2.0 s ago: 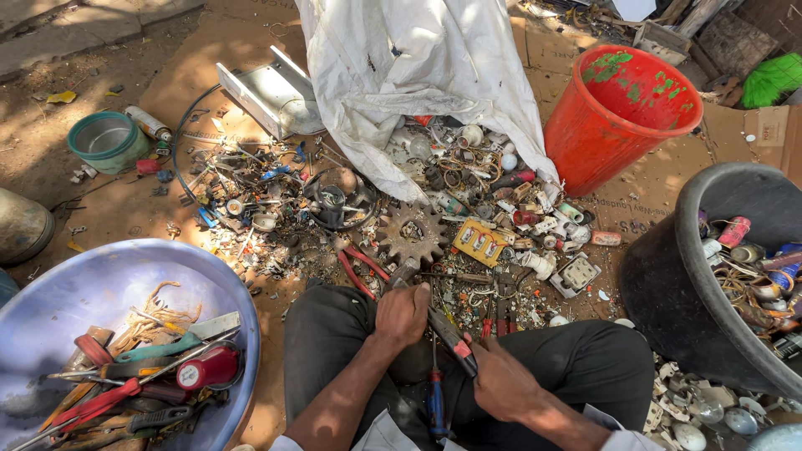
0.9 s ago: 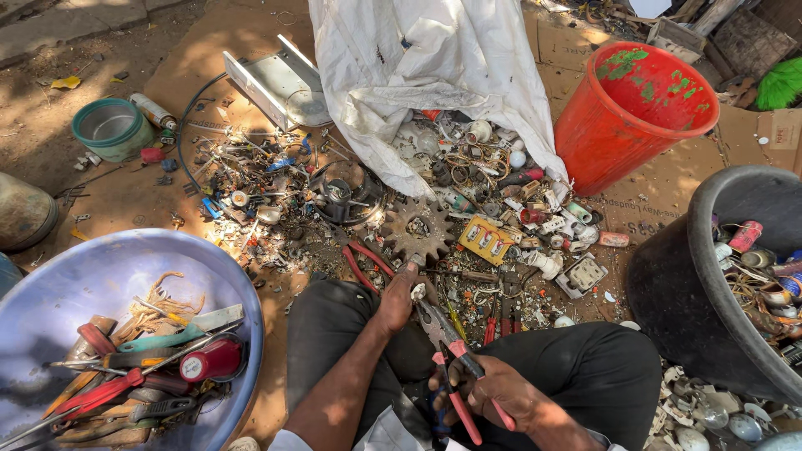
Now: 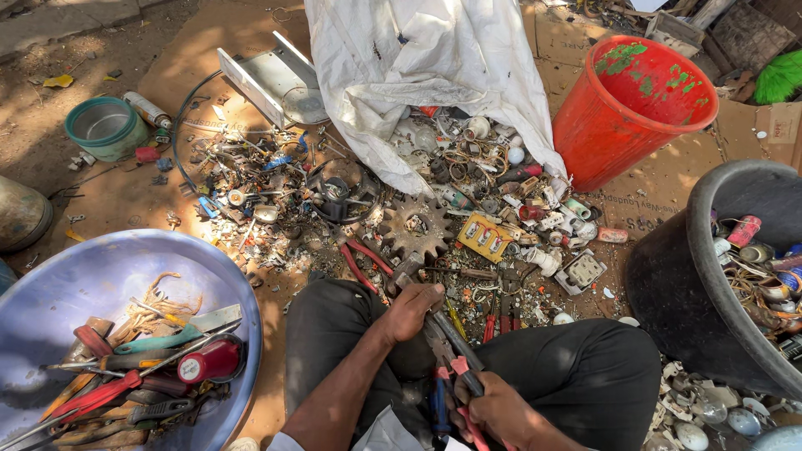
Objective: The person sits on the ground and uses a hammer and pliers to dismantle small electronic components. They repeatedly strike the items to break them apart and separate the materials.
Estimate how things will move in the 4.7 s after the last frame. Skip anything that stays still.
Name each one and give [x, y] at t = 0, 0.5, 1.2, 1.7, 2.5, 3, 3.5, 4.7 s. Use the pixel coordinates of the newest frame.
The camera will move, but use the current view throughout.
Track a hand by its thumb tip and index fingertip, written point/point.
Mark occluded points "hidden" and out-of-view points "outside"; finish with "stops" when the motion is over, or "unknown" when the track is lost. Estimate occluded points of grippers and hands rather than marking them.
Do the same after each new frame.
metal hammer: [411, 273] [411, 273] [411, 273] [438, 267] [440, 176] [421, 156] [416, 145] [433, 147]
pliers with red and black handles: [454, 363] [455, 333] [484, 274] stops
round white ceramic socket piece: hidden hidden [401, 265] [399, 254] [396, 237] [396, 240] stops
left hand: [439, 284]/[428, 309] [420, 281]/[417, 304] [398, 255]/[401, 241] [401, 237]/[407, 223] [403, 242]/[385, 231] [396, 244]/[394, 242] stops
right hand: [470, 416]/[465, 400] [484, 359]/[481, 341] [503, 298]/[501, 278] [416, 310]/[421, 307] [440, 278]/[443, 269] [432, 266]/[442, 251] [436, 265]/[445, 245] [440, 258]/[448, 246]

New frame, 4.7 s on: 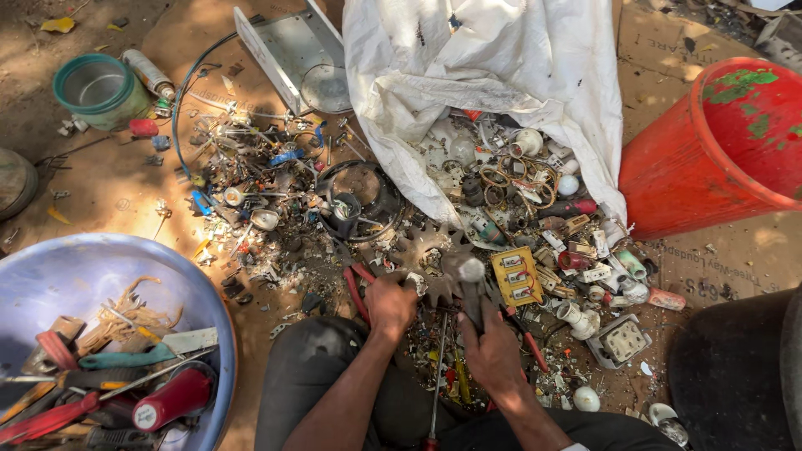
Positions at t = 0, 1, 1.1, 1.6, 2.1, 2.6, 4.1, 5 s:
metal hammer: [471, 298] [462, 300] [458, 304] [462, 307] [451, 308] [463, 332] [446, 447] [446, 447]
round white ceramic socket piece: [415, 281] [417, 282] hidden hidden hidden [417, 278] [463, 418] [470, 423]
left hand: [409, 281]/[407, 273] [413, 297]/[406, 298] [411, 304]/[411, 302] [411, 308]/[413, 308] [414, 304]/[410, 297] [423, 285]/[410, 280] [461, 418]/[446, 418] outside/[467, 409]
right hand: [459, 317]/[472, 299] [456, 326]/[461, 312] [453, 327]/[461, 311] [455, 327]/[468, 309] [448, 334]/[455, 321] [448, 339]/[452, 334] [474, 422]/[475, 413] [488, 401]/[479, 386]

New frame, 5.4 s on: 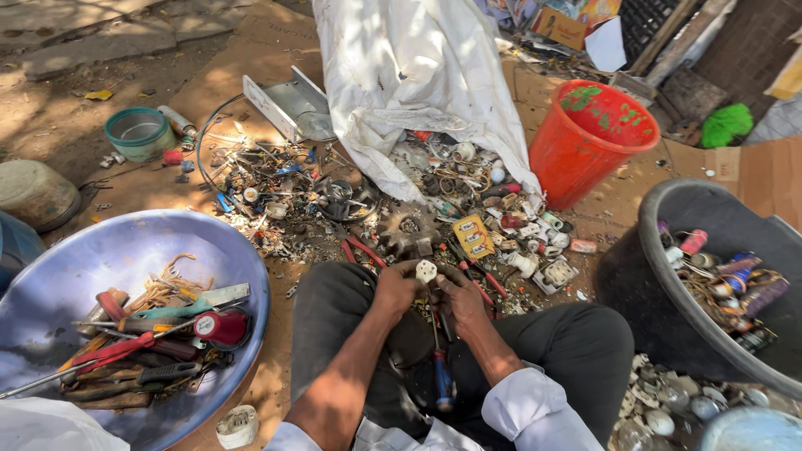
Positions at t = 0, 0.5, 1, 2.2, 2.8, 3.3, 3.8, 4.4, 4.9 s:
metal hammer: [424, 254] [426, 256] [410, 222] [397, 223] [425, 239] [440, 240] [442, 239] [418, 216] [409, 198]
round white ceramic socket piece: [426, 271] [385, 248] [384, 242] [383, 237] [335, 245] stops
left hand: [423, 284]/[426, 266] [373, 249]/[368, 254] [370, 237]/[369, 238] [371, 240]/[368, 238] [376, 257]/[373, 259] [378, 258]/[375, 255] [388, 237]/[386, 233] [389, 244]/[389, 236] [389, 243]/[390, 239]
right hand: [440, 278]/[435, 272] [419, 289]/[430, 284] [416, 264]/[418, 277] [405, 260]/[413, 268] [418, 261]/[419, 271] [415, 269]/[418, 278] [415, 267]/[417, 277] [416, 255]/[418, 262] [419, 244]/[426, 247]

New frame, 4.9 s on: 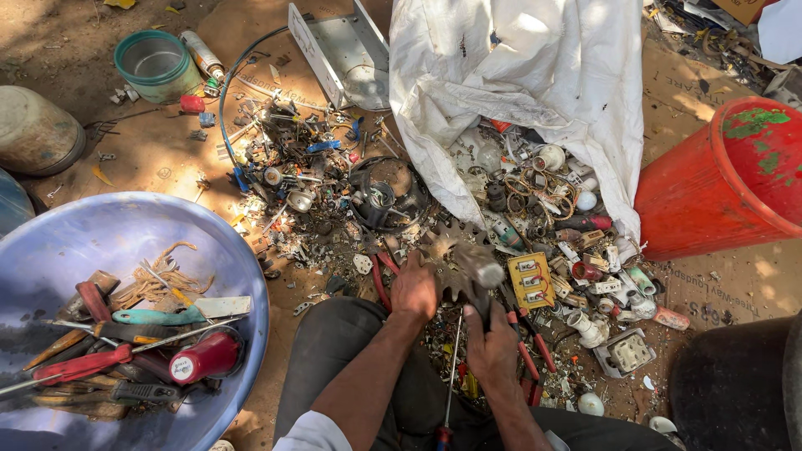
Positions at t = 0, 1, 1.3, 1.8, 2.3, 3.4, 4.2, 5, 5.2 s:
metal hammer: [477, 291] [519, 298] [481, 285] [475, 285] [473, 281] [485, 294] [475, 285] [469, 290] [486, 297]
right hand: [469, 310]/[477, 307] [491, 313]/[489, 306] [475, 305]/[479, 300] [471, 299]/[479, 296] [468, 301]/[472, 300] [471, 312]/[482, 301] [472, 303]/[476, 302] [465, 305]/[477, 302] [470, 311]/[484, 298]

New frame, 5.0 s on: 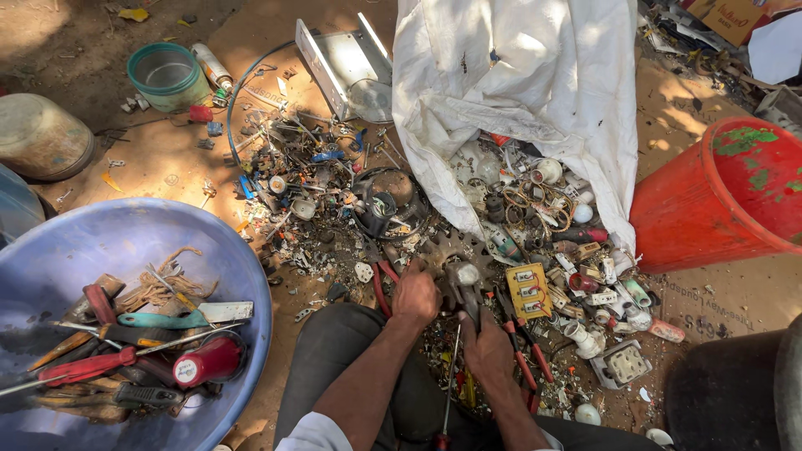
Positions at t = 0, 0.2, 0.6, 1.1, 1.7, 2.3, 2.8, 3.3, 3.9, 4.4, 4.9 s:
metal hammer: [467, 296] [484, 303] [490, 305] [479, 309] [495, 342] stops
small metal socket fitting: hidden hidden hidden hidden [474, 337] [485, 365] [485, 371] [481, 372] [479, 364] [483, 356] [478, 356]
left hand: [432, 290]/[437, 271] [431, 288]/[435, 278] [424, 287]/[432, 269] [434, 278]/[431, 270] [470, 340]/[467, 332] [481, 361]/[485, 360] [482, 364]/[489, 364] [474, 357]/[481, 361] [470, 355]/[475, 358] [463, 343]/[470, 341] [461, 340]/[467, 341]
right hand: [464, 310]/[476, 308] [469, 316]/[482, 304] [474, 320]/[487, 308] [468, 314]/[465, 320] [486, 336]/[477, 330] [494, 360]/[486, 357] [495, 366]/[489, 359] [489, 375]/[489, 369] [487, 366]/[484, 360] [496, 362]/[494, 353] [492, 366]/[494, 356]

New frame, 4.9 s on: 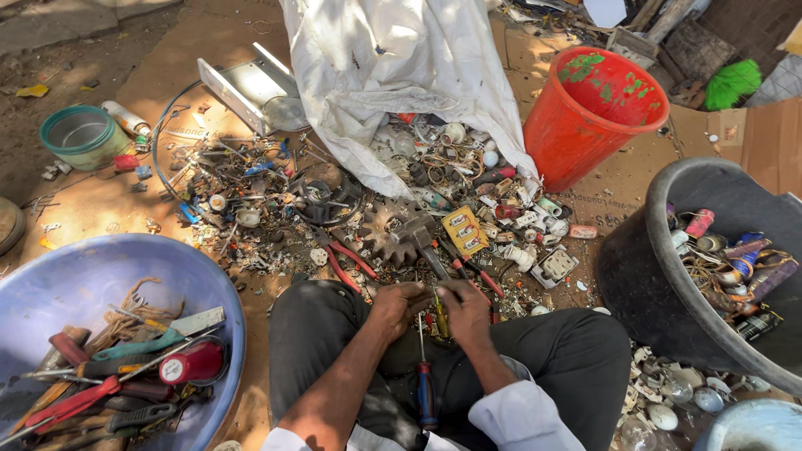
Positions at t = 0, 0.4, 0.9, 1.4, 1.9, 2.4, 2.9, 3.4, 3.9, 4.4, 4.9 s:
metal hammer: [434, 261] [434, 261] [434, 261] [434, 261] [434, 261] [436, 267] [428, 250] [415, 249] [416, 245] [424, 251] [432, 250]
small dark electrical component: hidden hidden hidden hidden [420, 242] [378, 247] [382, 242] [379, 246] [377, 249] [374, 253] [370, 247]
left hand: [417, 284]/[423, 285] [418, 277]/[421, 276] [432, 274]/[421, 283] [401, 244]/[396, 233] [424, 248]/[419, 229] [381, 249]/[369, 231] [383, 245]/[376, 232] [385, 256]/[378, 242] [385, 258]/[375, 241] [381, 260]/[370, 248] [353, 237]/[358, 234]
right hand: [443, 289]/[443, 282] [731, 395]/[733, 396] [647, 314]/[641, 306] [456, 206]/[457, 191] [449, 232]/[434, 235] [441, 286]/[453, 260] [424, 264]/[426, 268] [413, 268]/[423, 268] [414, 265]/[422, 268] [421, 267]/[423, 276] [426, 264]/[425, 270]

